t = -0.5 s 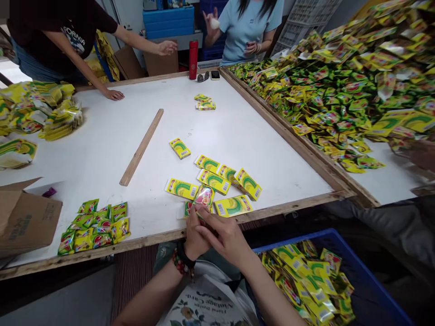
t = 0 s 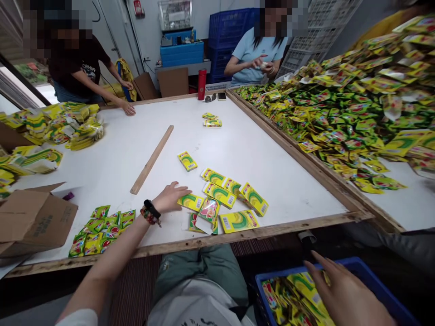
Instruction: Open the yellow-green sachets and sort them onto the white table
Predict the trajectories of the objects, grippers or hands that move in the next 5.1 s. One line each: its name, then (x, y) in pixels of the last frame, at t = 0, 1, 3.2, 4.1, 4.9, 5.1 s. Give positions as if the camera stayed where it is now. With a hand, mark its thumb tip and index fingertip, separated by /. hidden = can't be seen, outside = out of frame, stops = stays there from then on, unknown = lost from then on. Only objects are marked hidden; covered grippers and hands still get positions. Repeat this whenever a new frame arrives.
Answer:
yellow-green sachet box: (192, 201) (212, 242) hidden hidden hidden hidden
yellow-green sachet box: (201, 225) (201, 225) (212, 240) (215, 240) hidden hidden
yellow-green sachet box: hidden hidden hidden (272, 202) (267, 196) (247, 215)
left hand: (181, 206)/(192, 193) (218, 245)/(205, 232) (218, 242)/(207, 224) (221, 241)/(217, 224) (217, 234)/(220, 228) (227, 241)/(213, 211)
right hand: (307, 261)/(305, 253) (219, 233)/(209, 228) unknown

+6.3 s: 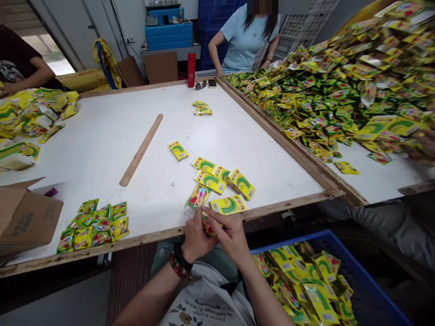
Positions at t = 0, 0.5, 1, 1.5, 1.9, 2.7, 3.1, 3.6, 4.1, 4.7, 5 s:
yellow-green sachet box: (198, 197) (199, 197) (196, 206) (195, 212) (204, 223) (201, 224) (269, 246) hidden hidden hidden hidden
yellow-green sachet box: (209, 224) (279, 246) hidden hidden hidden hidden hidden hidden hidden hidden hidden
yellow-green sachet box: hidden hidden hidden hidden hidden (259, 172) (259, 172) (250, 174) (260, 164) (210, 219) (210, 220)
left hand: (218, 229)/(206, 210) (210, 212)/(198, 194) (178, 211)/(195, 196) (205, 214)/(188, 196) (211, 225)/(196, 209) (209, 224)/(199, 207) (210, 226)/(201, 206) (202, 212)/(202, 212) (209, 213)/(206, 206) (219, 220)/(205, 199) (221, 224)/(209, 201)
right hand: (208, 219)/(199, 207) (272, 239)/(268, 227) (198, 212)/(197, 190) (205, 223)/(198, 209) (202, 218)/(197, 203) (197, 219)/(192, 203) (249, 231)/(242, 216) (254, 175)/(240, 167) (251, 176)/(251, 158) (213, 206)/(206, 202) (209, 211)/(205, 201)

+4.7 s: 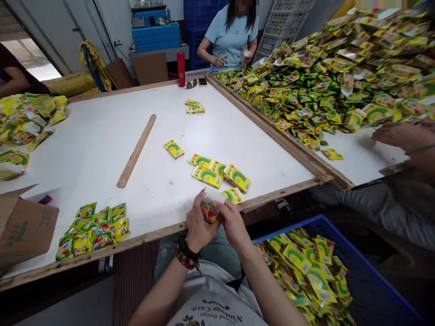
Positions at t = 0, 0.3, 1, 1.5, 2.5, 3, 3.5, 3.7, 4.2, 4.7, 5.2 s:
yellow-green sachet box: (237, 178) (237, 178) (237, 178) (223, 186) (213, 213) (212, 214) (205, 209) (214, 213) (206, 208) (212, 209) hidden
yellow-green sachet box: hidden hidden hidden hidden hidden hidden hidden hidden (342, 146) (342, 146) (242, 185)
left hand: (219, 212)/(204, 192) (221, 216)/(208, 194) (223, 215)/(214, 198) (224, 213)/(206, 184) (223, 217)/(211, 196) (223, 218)/(211, 202) (219, 217)/(210, 203) (225, 221)/(212, 202) (219, 216)/(209, 201) (221, 219)/(214, 203) (210, 209)/(209, 196)
right hand: (212, 198)/(205, 195) (209, 204)/(204, 194) (254, 208)/(259, 190) (221, 196)/(227, 168) (209, 205)/(203, 195) (209, 210)/(200, 195) (206, 210)/(198, 195) (210, 208)/(201, 195) (204, 211)/(199, 192) (212, 216)/(201, 200) (238, 195)/(236, 182)

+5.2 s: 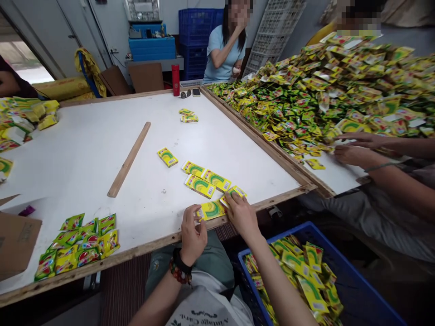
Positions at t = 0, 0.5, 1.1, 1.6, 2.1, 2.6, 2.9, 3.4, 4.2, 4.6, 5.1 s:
yellow-green sachet box: (234, 196) (204, 220) (207, 219) (199, 213) hidden hidden hidden hidden hidden hidden hidden
yellow-green sachet box: (211, 211) (211, 211) (211, 211) (211, 211) (211, 209) (208, 211) (210, 218) (207, 218) (206, 222) (195, 217) (208, 222)
left hand: (202, 220)/(201, 207) (214, 223)/(197, 204) (212, 225)/(203, 209) (208, 224)/(202, 211) (187, 212)/(185, 205) (207, 217)/(212, 199) (216, 229)/(201, 201) (212, 226)/(200, 209) (211, 226)/(201, 211) (205, 223)/(198, 212) (211, 227)/(204, 212)
right hand: (230, 205)/(228, 192) (210, 213)/(201, 204) (200, 219)/(194, 208) (194, 227)/(186, 209) (222, 211)/(228, 199) (214, 207)/(209, 197) (213, 205)/(208, 207) (204, 217)/(197, 206) (200, 220)/(195, 210) (196, 224)/(189, 208) (200, 222)/(199, 201)

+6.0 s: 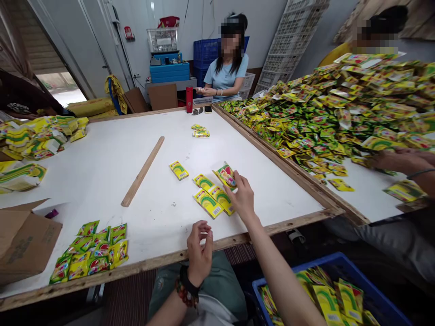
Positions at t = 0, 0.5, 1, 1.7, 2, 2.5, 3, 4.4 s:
yellow-green sachet box: (226, 177) (205, 231) (217, 243) (208, 235) hidden hidden hidden hidden
yellow-green sachet box: (223, 200) (223, 200) (223, 200) (223, 200) (223, 200) (234, 211) (214, 236) hidden
left hand: (209, 231)/(206, 222) (215, 233)/(194, 214) (222, 251)/(210, 230) (218, 243)/(211, 235) (212, 237)/(209, 230) (216, 234)/(205, 215) (220, 243)/(204, 225) (209, 233)/(208, 223)
right hand: (225, 188)/(232, 173) (220, 250)/(215, 234) (215, 239)/(208, 228) (208, 244)/(200, 224) (261, 244)/(263, 231) (230, 223)/(233, 202) (221, 233)/(209, 227) (262, 240)/(255, 224)

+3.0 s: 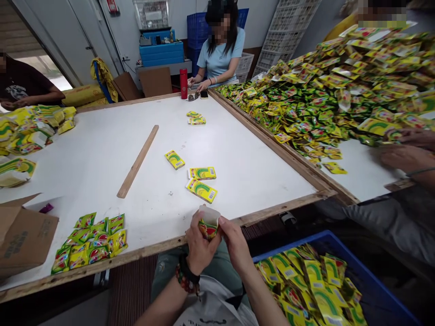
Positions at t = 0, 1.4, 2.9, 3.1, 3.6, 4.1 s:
yellow-green sachet box: (202, 173) (202, 173) (212, 228) (211, 230) hidden hidden
yellow-green sachet box: hidden hidden hidden (315, 156) (315, 156) (228, 209)
left hand: (217, 228)/(201, 212) (206, 220)/(205, 211) (222, 234)/(210, 218) (218, 229)/(211, 220) (212, 222)/(213, 218) (223, 229)/(219, 200)
right hand: (218, 219)/(205, 214) (257, 224)/(251, 209) (208, 222)/(201, 212) (204, 229)/(195, 212) (266, 215)/(271, 202) (234, 212)/(223, 190)

